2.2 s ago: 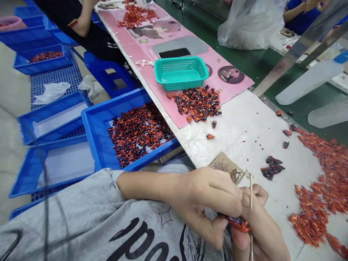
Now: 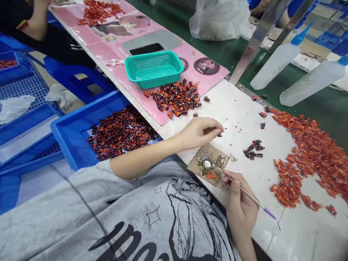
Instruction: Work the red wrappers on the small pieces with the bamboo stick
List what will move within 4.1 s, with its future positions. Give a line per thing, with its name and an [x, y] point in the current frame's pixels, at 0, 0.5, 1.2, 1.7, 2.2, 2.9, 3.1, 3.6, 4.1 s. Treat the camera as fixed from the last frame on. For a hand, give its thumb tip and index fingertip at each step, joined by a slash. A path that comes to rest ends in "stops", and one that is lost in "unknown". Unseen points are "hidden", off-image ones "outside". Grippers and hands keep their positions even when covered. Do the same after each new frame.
bamboo stick with purple end: [250, 196] [234, 182] [232, 177] [234, 174] [245, 176] [239, 177] [240, 176] [236, 173] [239, 173]
small black piece: [220, 134] [193, 143] [189, 136] [193, 143] [199, 154] [200, 156] [201, 159] [201, 160] [204, 159]
left hand: [220, 130]/[222, 135] [199, 141]/[196, 144] [196, 139]/[195, 137] [198, 143]/[199, 140] [204, 157]/[202, 149] [204, 157]/[204, 152] [205, 160]/[205, 153] stops
right hand: [234, 179]/[222, 172] [220, 169]/[215, 171] [220, 165]/[214, 169] [222, 163]/[217, 168] [234, 164]/[226, 166] [224, 164]/[217, 165] [227, 164]/[219, 164] [222, 162]/[214, 162] [229, 164]/[221, 161]

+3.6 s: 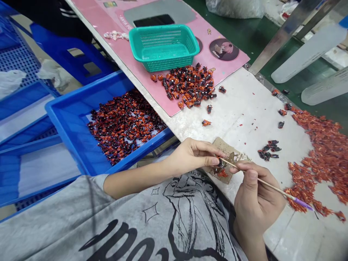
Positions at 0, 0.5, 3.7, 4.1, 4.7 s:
bamboo stick with purple end: [266, 183] [272, 185] hidden hidden [263, 197]
small black piece: [220, 162] [223, 162] hidden [224, 165] [230, 174]
small red wrapper piece: hidden hidden [240, 159] [228, 170] [236, 179]
left hand: [225, 167]/[225, 157] [227, 166]/[226, 157] [249, 163]/[246, 153] [241, 186]/[225, 166] [241, 188]/[233, 170]
right hand: [248, 168]/[237, 167] [257, 171]/[247, 168] unknown

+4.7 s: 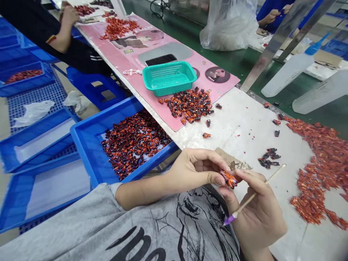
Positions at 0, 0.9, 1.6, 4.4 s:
bamboo stick with purple end: [254, 194] [266, 199] [254, 198] [237, 197]
small black piece: [225, 176] [236, 184] [230, 187] [219, 198]
small red wrapper piece: [231, 181] [242, 188] [236, 190] [225, 201]
left hand: [234, 186]/[227, 172] [244, 188]/[239, 177] [241, 196]/[230, 194] [212, 207]/[200, 193]
right hand: [219, 186]/[236, 170] [232, 185]/[238, 186] [228, 198]/[234, 195] [213, 211]/[218, 203]

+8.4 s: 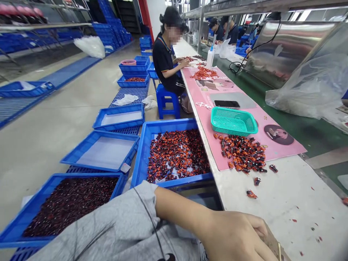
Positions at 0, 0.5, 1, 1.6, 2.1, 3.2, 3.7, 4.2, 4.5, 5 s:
small black piece: hidden hidden hidden hidden hidden hidden hidden outside outside [259, 238]

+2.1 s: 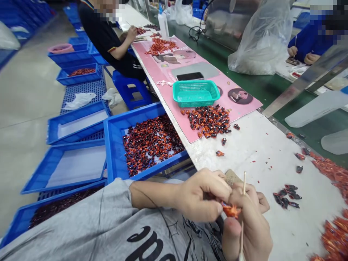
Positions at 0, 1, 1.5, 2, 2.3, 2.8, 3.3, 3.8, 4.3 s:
bamboo stick with purple end: [243, 216] [326, 242] outside [305, 234] [276, 258] [279, 249] [256, 240] [259, 234] [276, 240]
small black piece: hidden hidden hidden [298, 210] [254, 210] [224, 179] [220, 193] [220, 190] [229, 198]
left hand: [225, 223]/[207, 203] [213, 121]/[202, 128] unknown
right hand: [227, 220]/[223, 214] outside [329, 252]/[324, 244] [294, 210]/[288, 206] [252, 213]/[257, 207] [279, 242]/[273, 202] [240, 212]/[238, 218] [239, 209]/[242, 209] [263, 219]/[258, 218]

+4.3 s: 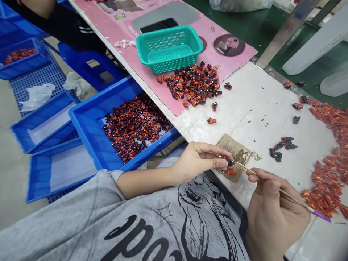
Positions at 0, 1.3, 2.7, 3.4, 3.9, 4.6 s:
bamboo stick with purple end: [283, 191] [284, 210] hidden outside [309, 197] [278, 196]
small black piece: [228, 162] [225, 163] [225, 166] [248, 174] [243, 178] [244, 171]
small red wrapper piece: hidden hidden hidden [334, 184] [269, 181] [250, 173]
left hand: [235, 166]/[230, 154] [231, 164]/[230, 156] [232, 167]/[231, 162] [257, 176]/[249, 169] [250, 178]/[250, 177] [253, 177]/[253, 168]
right hand: [267, 175]/[261, 174] [259, 184]/[251, 183] unknown

